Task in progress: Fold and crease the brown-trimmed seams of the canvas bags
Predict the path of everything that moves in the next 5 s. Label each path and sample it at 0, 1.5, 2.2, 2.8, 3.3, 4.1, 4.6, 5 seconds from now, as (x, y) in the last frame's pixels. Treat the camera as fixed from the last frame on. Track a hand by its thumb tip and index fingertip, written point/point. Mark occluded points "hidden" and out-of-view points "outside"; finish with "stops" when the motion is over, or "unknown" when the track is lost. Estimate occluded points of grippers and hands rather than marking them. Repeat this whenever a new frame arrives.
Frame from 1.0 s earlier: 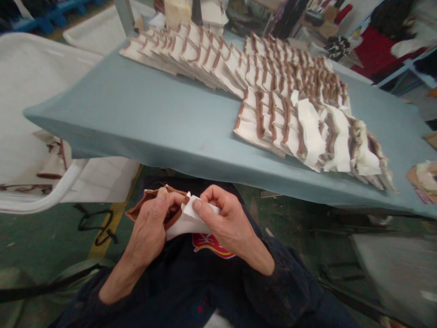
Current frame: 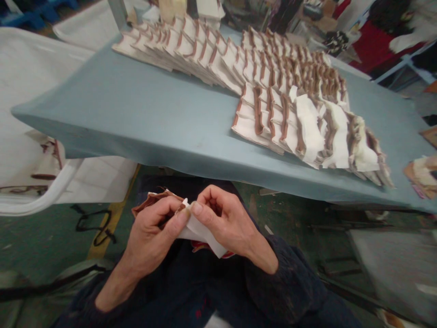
cream canvas bag with brown trim and white strap: (186, 222) (198, 229) (192, 226) (195, 227) (193, 229) (198, 223) (210, 242) (209, 235)
left hand: (187, 209)/(184, 226) (194, 223)/(197, 227) (184, 212)/(179, 229) (191, 223)/(191, 242) (186, 221)/(190, 230) (184, 218)/(200, 213) (185, 218)/(207, 204) (204, 218)/(187, 249)
right hand: (185, 207)/(199, 215) (193, 221)/(206, 224) (198, 218)/(203, 201) (178, 250)/(209, 225) (187, 238)/(213, 228) (198, 206)/(212, 220) (207, 199)/(219, 216) (203, 240)/(233, 241)

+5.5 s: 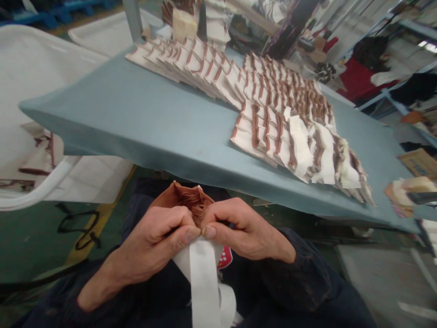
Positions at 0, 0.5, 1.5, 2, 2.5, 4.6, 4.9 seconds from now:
cream canvas bag with brown trim and white strap: (198, 241) (197, 250) (202, 249) (206, 246) (199, 250) (202, 252) (207, 252)
left hand: (190, 223)/(181, 247) (188, 226)/(163, 251) (202, 232)/(181, 256) (209, 249)/(182, 269) (191, 241)/(148, 269) outside/(226, 291) outside
right hand: (198, 234)/(211, 243) (205, 239)/(218, 246) (212, 235)/(216, 244) (211, 252)/(220, 246) (222, 222)/(208, 195) (189, 209)/(185, 212) (198, 199)/(196, 209)

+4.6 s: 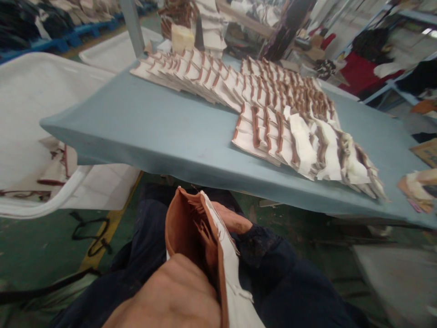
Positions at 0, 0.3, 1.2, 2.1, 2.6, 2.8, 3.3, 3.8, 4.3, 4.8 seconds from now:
cream canvas bag with brown trim and white strap: (208, 251) (214, 250) (221, 228) (233, 222) (232, 223) (239, 217) (254, 210) (239, 211) (229, 211) (217, 217)
left hand: outside/(232, 283) (210, 322)/outside (189, 216)/(186, 228) (185, 203)/(180, 216) (190, 209)/(177, 218) (187, 204)/(176, 215) (185, 195)/(192, 198) (176, 191)/(191, 203) (192, 203)/(194, 213) (198, 215)/(199, 214)
right hand: (195, 211)/(191, 213) (203, 200)/(202, 210) (237, 181)/(221, 182) (263, 171)/(243, 170) (268, 173)/(253, 171) (277, 170)/(259, 167) (304, 175)/(283, 165) (272, 186)/(256, 182) (256, 194)/(259, 210) (224, 207)/(242, 216)

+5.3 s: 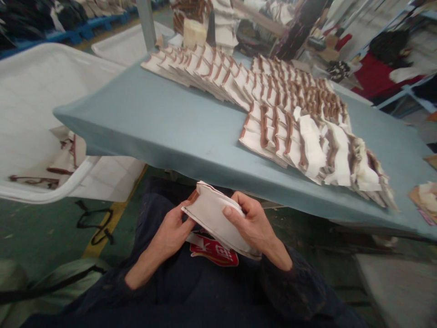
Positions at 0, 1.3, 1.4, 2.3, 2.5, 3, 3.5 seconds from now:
cream canvas bag with brown trim and white strap: (217, 217) (213, 221) (212, 220) (211, 222) (211, 222) (211, 221) (226, 211)
left hand: (203, 211)/(206, 208) (202, 215)/(205, 217) (202, 214)/(204, 217) (202, 215)/(204, 218) (202, 215)/(203, 218) (199, 214)/(201, 218) (194, 196)/(194, 201)
right hand: (220, 208)/(235, 216) (212, 216)/(229, 222) (211, 216)/(228, 222) (208, 219)/(226, 225) (209, 219)/(224, 225) (209, 218)/(224, 224) (245, 202)/(257, 215)

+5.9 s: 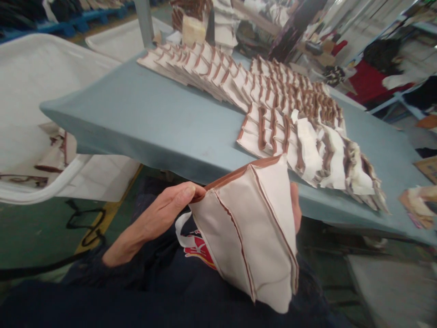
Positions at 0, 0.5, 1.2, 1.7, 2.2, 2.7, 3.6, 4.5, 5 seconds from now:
cream canvas bag with brown trim and white strap: (249, 228) (237, 226) (231, 222) (233, 223) (230, 223) (226, 223) (229, 223) (229, 211) (236, 209)
left hand: (196, 186)/(206, 205) (199, 187)/(205, 206) (203, 195)/(201, 207) (205, 197)/(204, 207) (204, 198)/(203, 208) (202, 203)/(199, 212) (193, 193)/(198, 208) (219, 190)/(210, 201) (230, 214)/(223, 226)

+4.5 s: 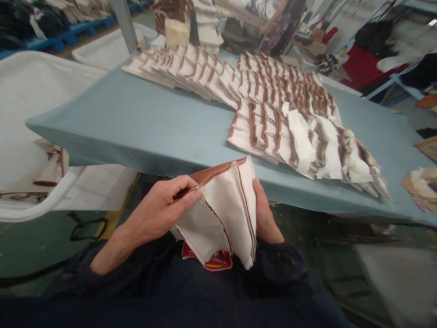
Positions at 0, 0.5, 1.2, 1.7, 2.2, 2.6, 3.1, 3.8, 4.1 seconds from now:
cream canvas bag with brown trim and white strap: (220, 212) (222, 211) (222, 243) (218, 254) (223, 252) (218, 245) (216, 252) (211, 251) (211, 254)
left hand: (205, 192)/(198, 204) (215, 217)/(210, 230) (217, 229)/(206, 247) (184, 161)/(198, 197) unknown

